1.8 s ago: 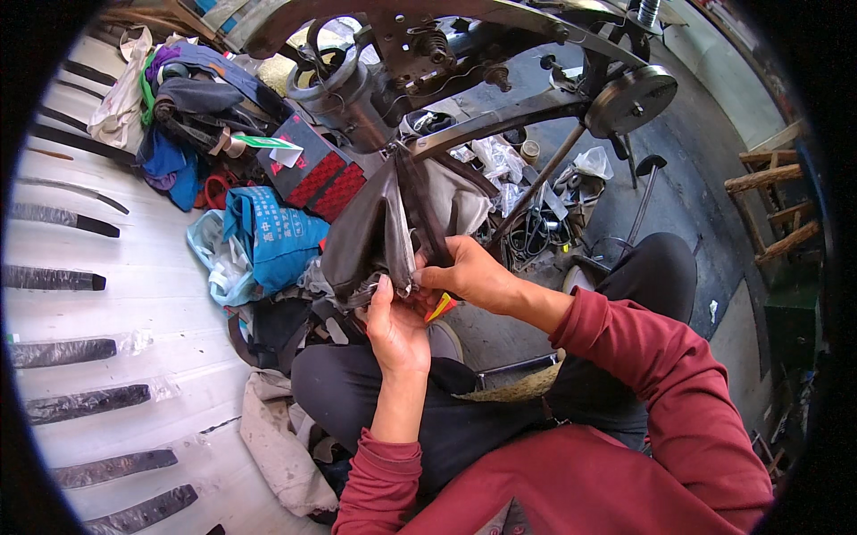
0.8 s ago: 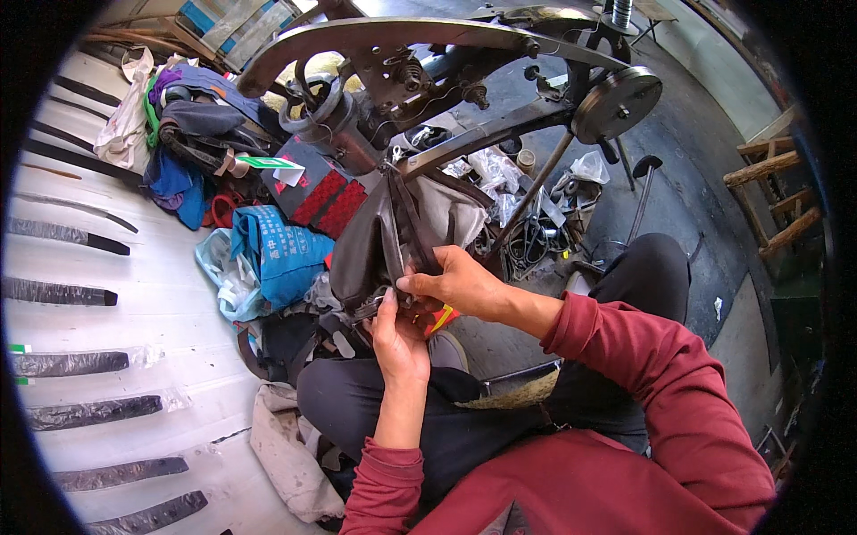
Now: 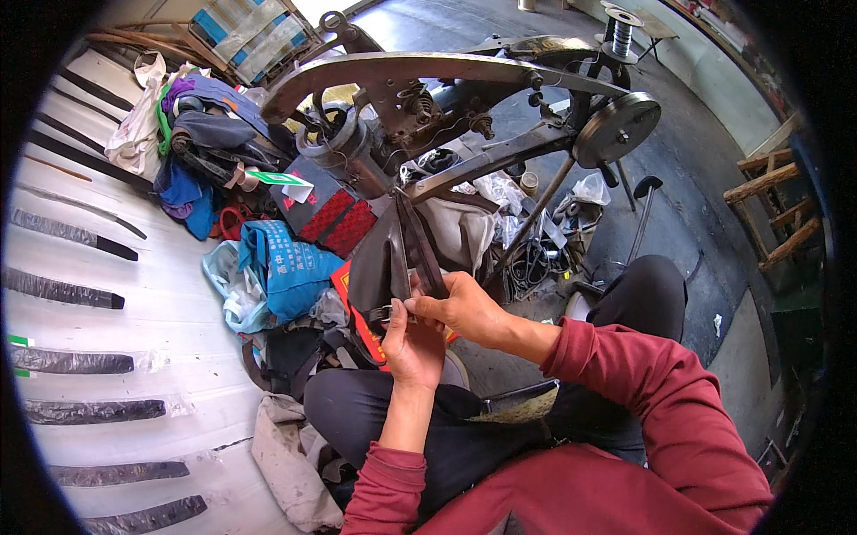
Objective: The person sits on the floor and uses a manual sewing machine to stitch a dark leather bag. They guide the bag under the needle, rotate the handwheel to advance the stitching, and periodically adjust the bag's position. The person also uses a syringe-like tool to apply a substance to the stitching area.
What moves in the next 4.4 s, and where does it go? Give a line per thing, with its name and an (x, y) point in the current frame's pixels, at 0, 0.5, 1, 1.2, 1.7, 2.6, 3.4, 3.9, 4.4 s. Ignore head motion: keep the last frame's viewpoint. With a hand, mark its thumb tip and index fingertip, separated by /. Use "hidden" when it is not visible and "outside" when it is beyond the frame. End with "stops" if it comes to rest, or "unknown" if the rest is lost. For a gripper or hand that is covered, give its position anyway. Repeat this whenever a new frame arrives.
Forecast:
left hand: (388, 302)/(417, 283) (395, 302)/(409, 292) (391, 302)/(401, 294) (388, 303)/(399, 295) (390, 303)/(399, 287) (392, 303)/(401, 286) stops
right hand: (407, 302)/(416, 310) (411, 306)/(416, 311) (411, 225)/(418, 237) (410, 222)/(410, 240) (399, 237)/(399, 251) (400, 245)/(399, 256) (402, 256)/(400, 267) stops

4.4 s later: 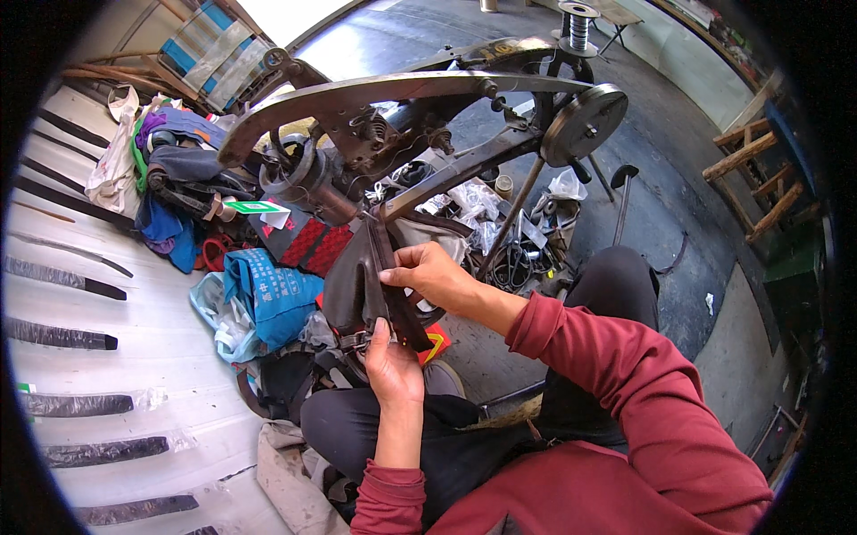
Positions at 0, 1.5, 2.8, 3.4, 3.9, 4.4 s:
dark leather bag: (372, 281) (373, 271) (375, 262) (374, 263) stops
left hand: (377, 321)/(387, 299) (386, 314)/(392, 291) (383, 271)/(384, 263) (382, 270)/(372, 261) (383, 267)/(363, 258) (380, 269)/(362, 260)
right hand: (381, 275)/(385, 283) (385, 279)/(389, 285) (394, 279)/(392, 281) (406, 275)/(402, 268) (406, 216)/(401, 183) (382, 219)/(396, 204)

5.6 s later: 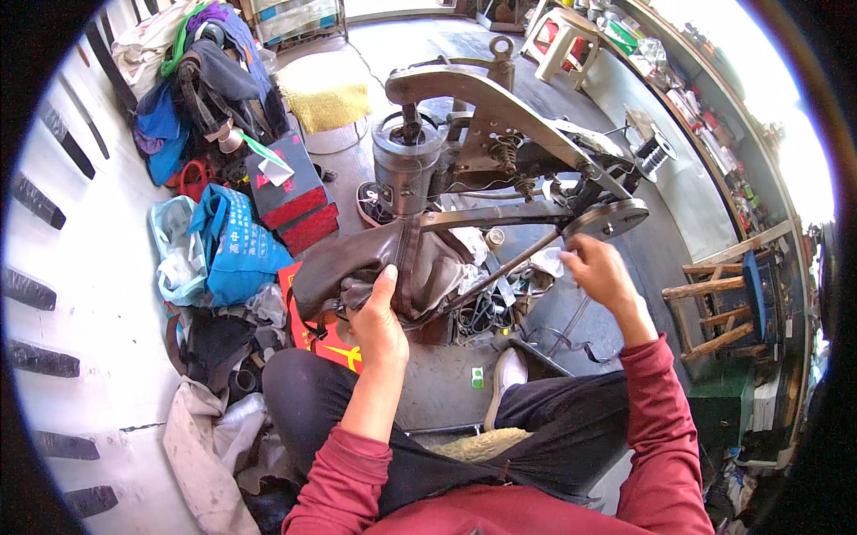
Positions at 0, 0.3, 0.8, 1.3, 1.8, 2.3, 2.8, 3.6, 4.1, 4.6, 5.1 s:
left hand: (386, 268)/(369, 256) (384, 270)/(374, 257) (384, 270)/(377, 256) (383, 268)/(380, 255) (381, 265)/(378, 254) (382, 263)/(378, 250) (382, 260)/(379, 248) (378, 258)/(375, 246) (376, 254)/(375, 242) (377, 250)/(378, 239) (379, 249)/(382, 240)
right hand: (562, 256)/(569, 249) (565, 253)/(569, 256) (634, 225)/(636, 224) (598, 230)/(598, 234) (571, 240)/(569, 243) (561, 252)/(560, 248) (569, 252)/(572, 251) (618, 222)/(615, 233) (596, 231)/(593, 237) (574, 242)/(570, 244) (568, 250)/(568, 254)

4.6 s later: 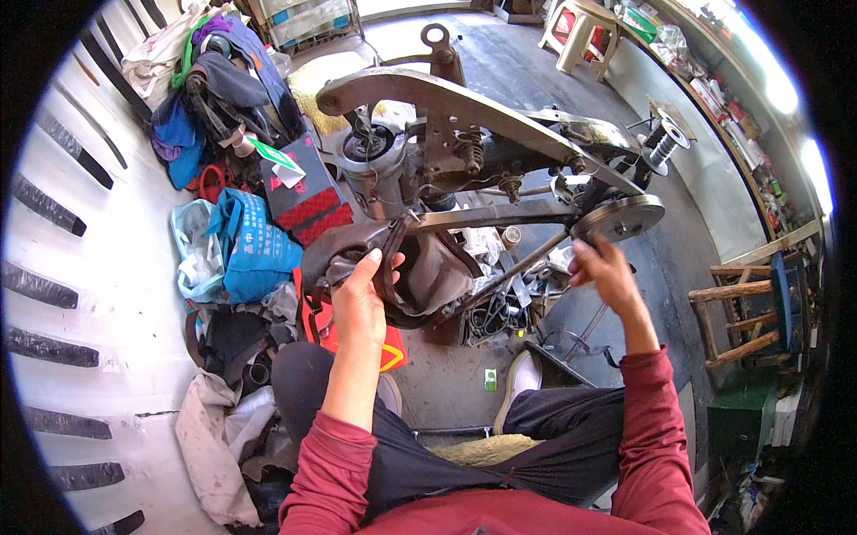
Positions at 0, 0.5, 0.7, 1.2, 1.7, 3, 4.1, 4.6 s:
right hand: (587, 242)/(584, 244) (582, 251)/(583, 254) (632, 221)/(628, 225) (612, 230)/(608, 236) (591, 239)/(588, 246) (386, 276)/(388, 260) (380, 276)/(382, 270) (552, 276)/(565, 278)

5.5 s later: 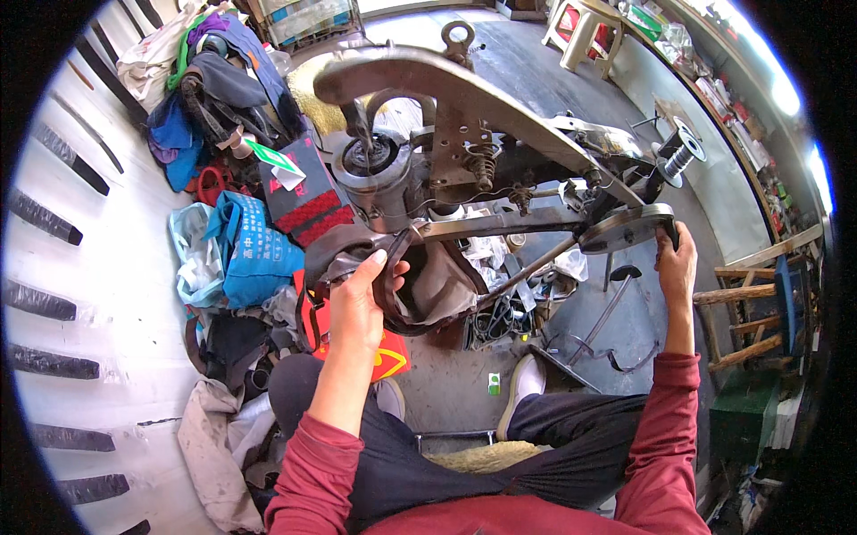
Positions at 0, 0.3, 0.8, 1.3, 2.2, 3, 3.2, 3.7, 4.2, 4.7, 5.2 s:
left hand: (378, 254)/(383, 246) (378, 252)/(386, 245) (379, 249)/(389, 244) (381, 247)/(391, 241) (384, 249)/(384, 243) (384, 243)/(392, 240) (387, 242)/(394, 239) (387, 242)/(392, 237) (388, 239)/(392, 241) (385, 239)/(398, 239) (388, 239)/(401, 240)
right hand: (662, 233)/(662, 231) (580, 263)/(582, 269) (594, 259)/(596, 262) (625, 252)/(624, 245) (591, 248)/(590, 251) (650, 225)/(646, 230) (638, 239)/(639, 240) (651, 227)/(649, 227) (596, 246)/(593, 243) (586, 258)/(586, 258) (651, 233)/(650, 238)

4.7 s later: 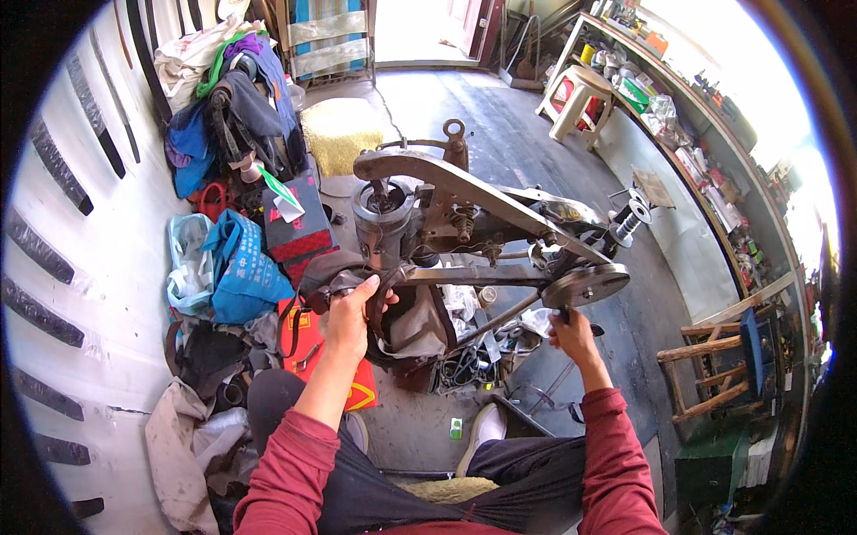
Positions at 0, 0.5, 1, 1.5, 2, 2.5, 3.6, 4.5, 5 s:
dark leather bag: (376, 297) (376, 297) (377, 298) (377, 299) (379, 297) (363, 295) (362, 295) (358, 291) (358, 289)
left hand: (373, 278)/(384, 280) (376, 278)/(386, 281) (375, 276)/(385, 282) (371, 278)/(386, 282) (374, 283)/(391, 287) (379, 328)/(392, 329) (359, 315)/(360, 310) (363, 322)/(362, 316) (361, 324)/(359, 309)
right hand: (550, 315)/(550, 315) (612, 292)/(611, 297) (579, 289)/(576, 295) (551, 318)/(551, 315) (465, 333)/(458, 330) (385, 305)/(382, 308) (381, 305)/(387, 294) (382, 311)/(384, 300) (385, 314)/(384, 304)

